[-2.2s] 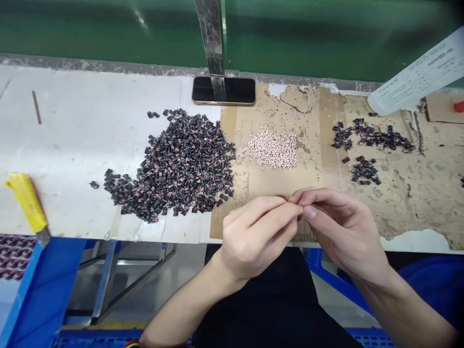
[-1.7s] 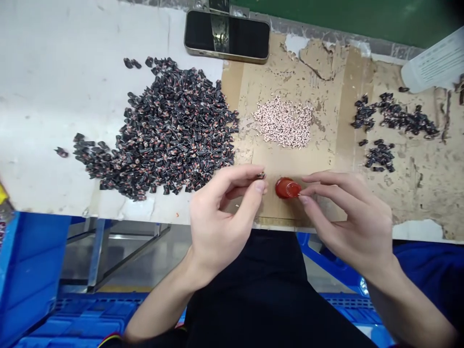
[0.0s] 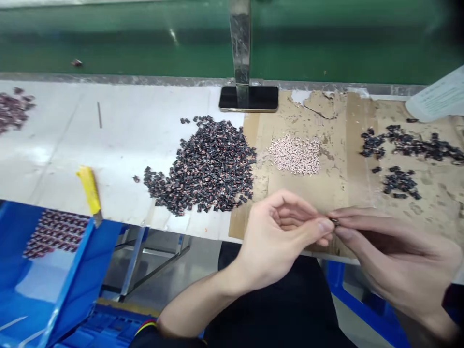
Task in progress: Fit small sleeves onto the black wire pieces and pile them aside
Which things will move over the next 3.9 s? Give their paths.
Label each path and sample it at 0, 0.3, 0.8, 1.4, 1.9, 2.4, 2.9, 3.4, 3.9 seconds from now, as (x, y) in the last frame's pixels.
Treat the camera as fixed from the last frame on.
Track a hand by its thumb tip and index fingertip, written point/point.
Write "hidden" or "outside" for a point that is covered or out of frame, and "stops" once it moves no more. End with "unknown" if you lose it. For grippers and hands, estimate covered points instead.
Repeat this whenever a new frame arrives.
black wire piece: (334, 222) (366, 192) hidden hidden hidden hidden hidden hidden hidden
black wire piece: hidden hidden hidden (263, 183) hidden hidden hidden (274, 203) (312, 219)
small pale sleeve: hidden hidden hidden hidden (331, 193) (329, 207) (327, 218) (308, 218) (324, 220)
left hand: (356, 228)/(317, 218) (254, 180)/(254, 170) (238, 176)/(247, 163) (272, 184)/(269, 175) (324, 200)/(331, 200) (313, 207)/(315, 209) (288, 212)/(292, 209) (268, 206)/(279, 197) (306, 222)/(313, 216)
right hand: (327, 228)/(335, 224) (370, 196)/(374, 190) (308, 163)/(303, 159) (317, 165)/(322, 157) (332, 193)/(341, 185) (322, 208)/(323, 204) (326, 221)/(325, 218) (315, 219)/(310, 219) (324, 221)/(323, 221)

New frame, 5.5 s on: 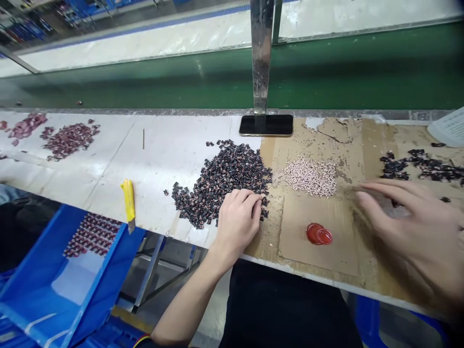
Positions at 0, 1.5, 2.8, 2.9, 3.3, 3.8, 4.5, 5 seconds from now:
black wire piece: hidden hidden (292, 215) (291, 215) (328, 241) (334, 245) (360, 236) hidden
small pale sleeve: hidden hidden (328, 242) (328, 242) (343, 244) (338, 245) hidden hidden
left hand: (257, 201)/(263, 201) (336, 223)/(341, 222) (289, 219)/(288, 215) (288, 219)/(290, 217) (326, 242)/(328, 244) (332, 247)/(332, 246) (343, 232)/(324, 202) (262, 190)/(266, 192)
right hand: (358, 198)/(361, 189) (342, 224)/(348, 215) (337, 247)/(329, 242) (336, 247)/(328, 243) (344, 244)/(344, 245) (333, 247)/(338, 247) (366, 237)/(369, 234) (366, 198)/(363, 193)

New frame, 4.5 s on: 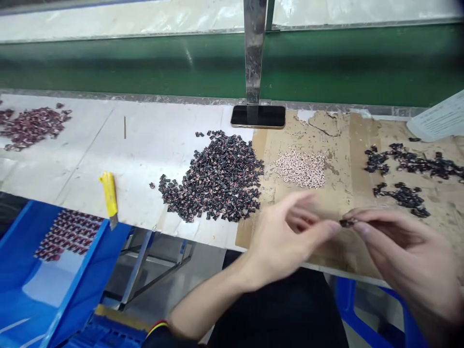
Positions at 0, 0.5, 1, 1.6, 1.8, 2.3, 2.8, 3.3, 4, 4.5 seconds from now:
black wire piece: hidden hidden (256, 176) hidden hidden hidden hidden (287, 209) (326, 234) (327, 234)
small pale sleeve: hidden hidden hidden hidden hidden (332, 202) (332, 220) (319, 231) (337, 236) (331, 235)
left hand: (332, 219)/(314, 192) (255, 182)/(259, 184) (258, 174)/(260, 172) (287, 185)/(289, 179) (316, 192)/(326, 191) (324, 205)/(334, 206) (324, 224)/(332, 226) (287, 216)/(294, 206) (335, 238)/(324, 227) (335, 243)/(323, 228)
right hand: (352, 224)/(354, 221) (352, 188)/(350, 184) (313, 174)/(304, 176) (322, 172)/(324, 166) (339, 182)/(344, 173) (331, 207)/(334, 199) (331, 222)/(331, 224) (325, 234)/(321, 232) (336, 234)/(339, 241) (328, 237)/(331, 239)

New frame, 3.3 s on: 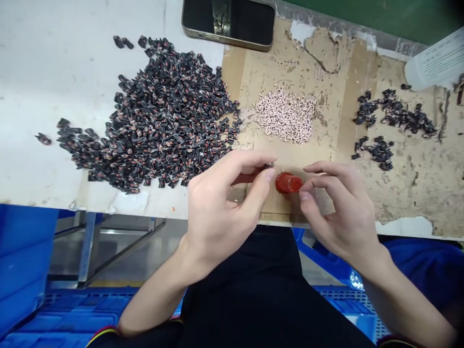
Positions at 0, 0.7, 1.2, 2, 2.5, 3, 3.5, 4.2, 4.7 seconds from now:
black wire piece: (270, 166) (318, 196) (319, 196) (349, 181) hidden hidden hidden hidden hidden
black wire piece: hidden hidden hidden hidden hidden (252, 110) (247, 125) hidden hidden
small pale sleeve: (299, 190) (330, 196) (323, 196) hidden hidden hidden hidden hidden hidden
left hand: (269, 176)/(281, 161) (329, 200)/(316, 186) (329, 206)/(317, 189) (357, 185)/(324, 151) (231, 115)/(240, 125) (259, 123)/(254, 98) (263, 130)/(254, 121) (340, 143)/(347, 141) (325, 155)/(338, 163)
right hand: (305, 193)/(303, 192) (327, 195)/(333, 203) (317, 198)/(325, 202) (342, 186)/(347, 179) (364, 143)/(361, 143) (300, 123)/(285, 129) (303, 115)/(288, 118) (353, 128)/(370, 115) (339, 159)/(342, 153)

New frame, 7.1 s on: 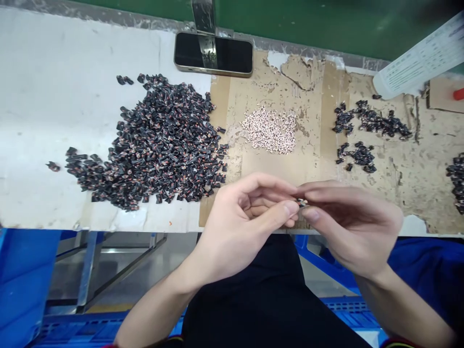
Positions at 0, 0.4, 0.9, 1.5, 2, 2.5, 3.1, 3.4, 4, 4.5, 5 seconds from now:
black wire piece: (302, 203) (307, 199) (337, 168) hidden hidden hidden hidden hidden hidden hidden hidden
black wire piece: hidden hidden hidden hidden hidden hidden hidden hidden (241, 179) (286, 199) (290, 202)
small pale sleeve: hidden hidden hidden hidden hidden hidden hidden hidden (285, 197) (304, 199) (295, 202)
left hand: (299, 207)/(299, 199) (302, 200)/(302, 184) (217, 139)/(218, 121) (222, 121)/(229, 123) (242, 145)/(237, 136) (307, 172)/(317, 167) (311, 182)/(296, 199) (309, 194)/(305, 206) (243, 183)/(252, 172) (286, 204)/(285, 188) (290, 208)/(289, 194)
right hand: (298, 210)/(308, 198) (298, 206)/(326, 182) (339, 170)/(339, 163) (282, 139)/(274, 138) (293, 128)/(293, 124) (304, 165)/(318, 146) (298, 189)/(304, 186) (299, 200)/(301, 197) (291, 199)/(287, 199) (302, 200)/(305, 199) (294, 202)/(297, 204)

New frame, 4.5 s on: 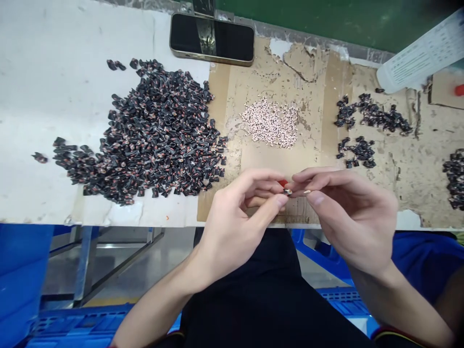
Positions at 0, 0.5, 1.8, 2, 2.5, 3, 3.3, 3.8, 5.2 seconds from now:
black wire piece: hidden hidden hidden hidden (233, 123) hidden hidden hidden (260, 181)
small pale sleeve: (307, 192) (297, 196) hidden hidden hidden hidden hidden hidden hidden
small pale sleeve: hidden hidden hidden hidden hidden hidden hidden (306, 166) (294, 194)
left hand: (288, 198)/(287, 182) (291, 202)/(292, 187) (226, 139)/(228, 145) (224, 134)/(228, 137) (232, 122)/(233, 124) (262, 141)/(261, 136) (308, 156)/(314, 149) (301, 169)/(309, 168) (256, 183)/(265, 175)
right hand: (304, 194)/(307, 192) (296, 196)/(299, 197) (335, 143)/(331, 140) (289, 136)/(282, 132) (292, 123)/(280, 125) (293, 122)/(303, 107) (319, 136)/(323, 124) (305, 170)/(316, 156) (296, 194)/(296, 194)

